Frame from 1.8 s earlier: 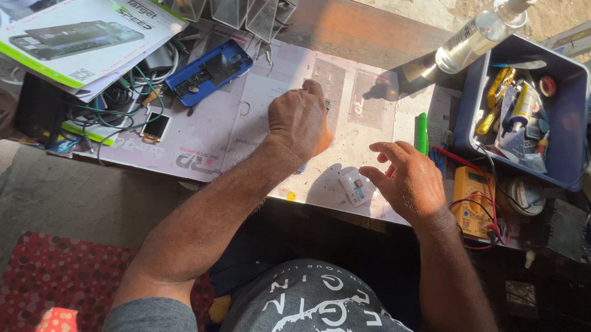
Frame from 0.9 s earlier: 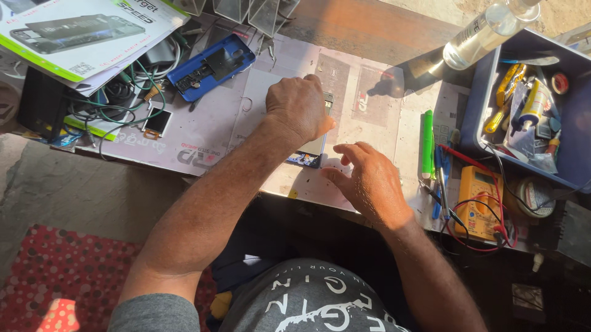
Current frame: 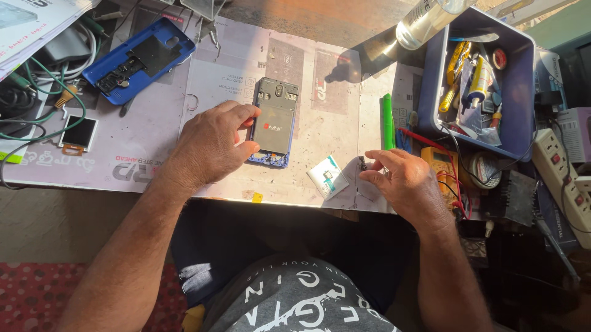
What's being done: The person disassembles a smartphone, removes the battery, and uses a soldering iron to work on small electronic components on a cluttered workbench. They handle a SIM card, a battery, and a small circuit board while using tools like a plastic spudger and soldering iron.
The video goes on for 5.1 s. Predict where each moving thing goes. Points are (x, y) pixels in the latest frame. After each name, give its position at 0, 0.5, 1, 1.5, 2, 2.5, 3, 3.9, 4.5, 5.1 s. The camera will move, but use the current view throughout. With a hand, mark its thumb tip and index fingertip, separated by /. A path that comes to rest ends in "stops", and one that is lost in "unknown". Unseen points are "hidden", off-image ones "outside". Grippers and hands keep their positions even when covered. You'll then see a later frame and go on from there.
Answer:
black phone battery: (273, 127) (273, 127) (273, 127) (273, 127) (273, 127) (273, 127) (273, 127) (280, 131) (284, 135) (286, 132)
small circuit board: (363, 165) (332, 151) (280, 147) (273, 147) (283, 142) (282, 154) (320, 158) hidden hidden hidden
left hand: (255, 149)/(255, 114) (253, 141)/(256, 118) (276, 147)/(279, 134) (269, 141)/(274, 136) (283, 160)/(281, 141) (275, 160)/(289, 150) (267, 140)/(261, 120) (273, 154)/(264, 112) (269, 149)/(264, 116) (268, 145)/(269, 118)
right hand: (363, 178)/(367, 156) (341, 155)/(337, 146) (298, 152)/(295, 147) (284, 157)/(285, 142) (295, 146)/(291, 122) (295, 158)/(292, 142) (335, 166)/(334, 161) (289, 159)/(293, 109) (284, 156)/(301, 113) (288, 154)/(306, 115)

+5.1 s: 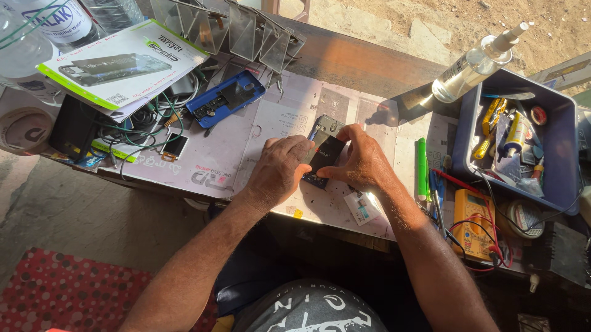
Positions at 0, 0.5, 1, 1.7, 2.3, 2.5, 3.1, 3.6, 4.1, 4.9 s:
opened blue smartphone: (321, 151) (325, 160) (325, 160) (325, 160) (327, 152) (326, 152) (351, 149) (377, 143) (335, 146) (296, 128)
black phone battery: (326, 156) (309, 142) (289, 144) (260, 148) (262, 140) stops
blue toothbrush: (434, 194) (434, 194) (434, 194) (434, 194) (434, 194) (434, 194) hidden hidden (419, 193) (459, 176)
left hand: (309, 168)/(312, 144) (277, 114)/(323, 105) (314, 116)/(362, 106) (271, 126)/(260, 132) (318, 193)/(310, 157) (318, 190)/(307, 152) (313, 188)/(299, 151) (352, 160)/(341, 113) (313, 135)/(303, 135) (278, 119)/(290, 115)
right hand: (326, 177)/(342, 146) (328, 136)/(334, 130) (290, 163)/(301, 77) (361, 134)/(363, 121) (349, 134)/(349, 127) (346, 134)/(353, 131) (389, 171)/(401, 171) (408, 201)/(426, 188) (430, 177)/(434, 176) (459, 163)/(462, 157)

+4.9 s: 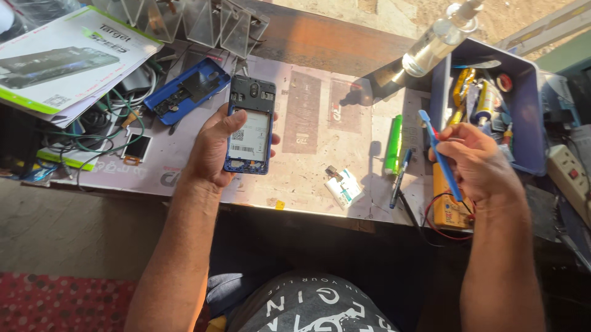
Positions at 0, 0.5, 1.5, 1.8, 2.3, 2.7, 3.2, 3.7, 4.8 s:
opened blue smartphone: (249, 124) (177, 100) (307, 133) (310, 149) (310, 152) (309, 157) (309, 160) (316, 158) (318, 149)
blue toothbrush: (440, 156) (470, 150) (368, 145) (352, 135) (342, 149) (345, 148) (371, 145) (345, 165) (341, 168)
left hand: (245, 111)/(260, 106) (131, 78)/(195, 77) (281, 89)/(331, 106) (320, 139)/(333, 135) (296, 115)/(333, 138) (299, 120)/(331, 144) (293, 119)/(333, 140) (298, 116)/(336, 141) (296, 107)/(342, 128)
right hand: (439, 143)/(443, 137) (481, 165)/(475, 166) (372, 169)/(375, 137) (352, 157)/(353, 123) (354, 165)/(356, 134) (359, 161)/(359, 131) (369, 175)/(370, 150) (364, 179)/(360, 156) (352, 191)/(346, 167)

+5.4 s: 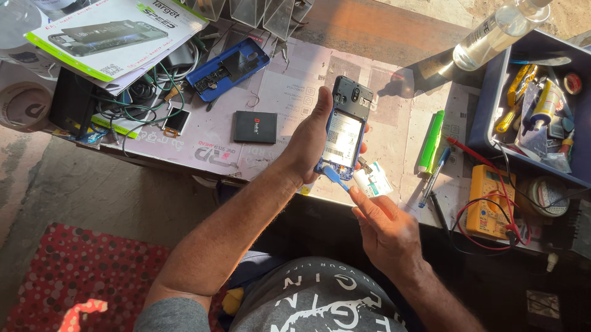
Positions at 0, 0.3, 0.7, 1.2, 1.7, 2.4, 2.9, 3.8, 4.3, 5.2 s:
opened blue smartphone: (344, 128) (340, 123) (322, 117) (322, 113) (321, 113) (347, 151) (320, 119) (322, 133) stops
black phone battery: (255, 127) (255, 127) (255, 127) (255, 127) (255, 127) (255, 127) (255, 127) (255, 127) (265, 132) (333, 98)
blue toothbrush: (345, 187) (346, 188) (359, 192) (365, 183) (357, 189) (458, 176) (419, 126) (415, 133) stops
left hand: (317, 94)/(360, 112) (316, 97)/(357, 112) (286, 92)/(341, 95) (287, 94)/(338, 92) (286, 93)/(337, 95) (307, 106)/(366, 117) (326, 105)/(324, 105) (256, 147)/(255, 111) (277, 139)/(263, 126) (236, 114)/(226, 107)
right hand: (356, 214)/(352, 191) (350, 215)/(350, 192) (352, 214)/(355, 192) (358, 207)/(363, 186) (349, 213)/(351, 190) (437, 210)/(454, 185) (416, 143)/(419, 133) (360, 186)/(369, 166) (330, 176)/(335, 149) (349, 87)/(346, 80)

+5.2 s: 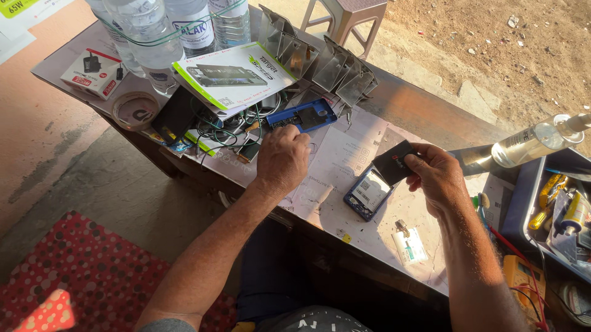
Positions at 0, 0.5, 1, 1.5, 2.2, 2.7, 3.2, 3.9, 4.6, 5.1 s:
black phone battery: (397, 162) (402, 161) (401, 163) (417, 166) (392, 178) (378, 168) (357, 155) (339, 150) stops
blue phone back cover: (301, 118) (299, 117) (309, 121) (344, 159) (341, 157) (338, 159) (339, 161) (332, 153) (342, 151) (342, 151)
left hand: (310, 153)/(304, 145) (290, 127)/(287, 113) (307, 141)/(295, 116) (343, 179)/(336, 139) (314, 169)/(320, 149) (316, 161)/(319, 153) (342, 193)/(326, 145) (323, 179)/(316, 141) (394, 232)/(407, 210) (387, 201)/(397, 194)
right hand: (408, 157)/(404, 151) (415, 153)/(411, 148) (415, 155)/(411, 152) (430, 161)/(423, 158) (411, 174)/(402, 170) (399, 162)/(392, 156) (379, 153)/(372, 148) (390, 175)/(389, 166) (405, 253)/(425, 229) (411, 239)/(417, 227)

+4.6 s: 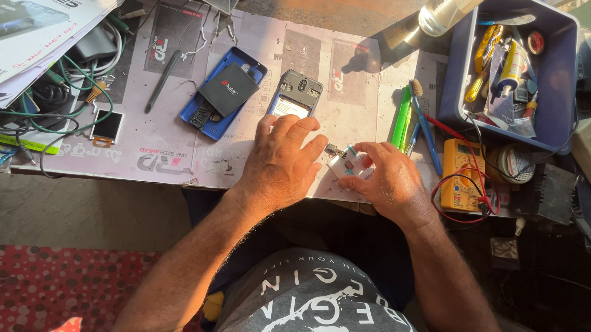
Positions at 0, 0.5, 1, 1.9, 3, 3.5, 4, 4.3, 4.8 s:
small circuit board: (334, 150) (334, 150) (335, 153) (339, 147) (341, 135) (345, 132) (346, 119) (345, 117) (340, 120)
left hand: (320, 168)/(326, 139) (302, 135)/(310, 122) (326, 149)/(329, 149) (333, 143)/(338, 142) (324, 142)/(331, 140) (323, 136)/(326, 137) (324, 117)/(328, 127) (323, 116)/(327, 120) (329, 167)/(329, 154)
right hand: (341, 184)/(358, 148) (342, 167)/(347, 151) (341, 159)/(345, 153) (345, 154)/(341, 148) (349, 143)/(345, 139) (353, 138)/(358, 132) (350, 129)/(357, 124) (362, 147)/(369, 133) (352, 190)/(364, 159)

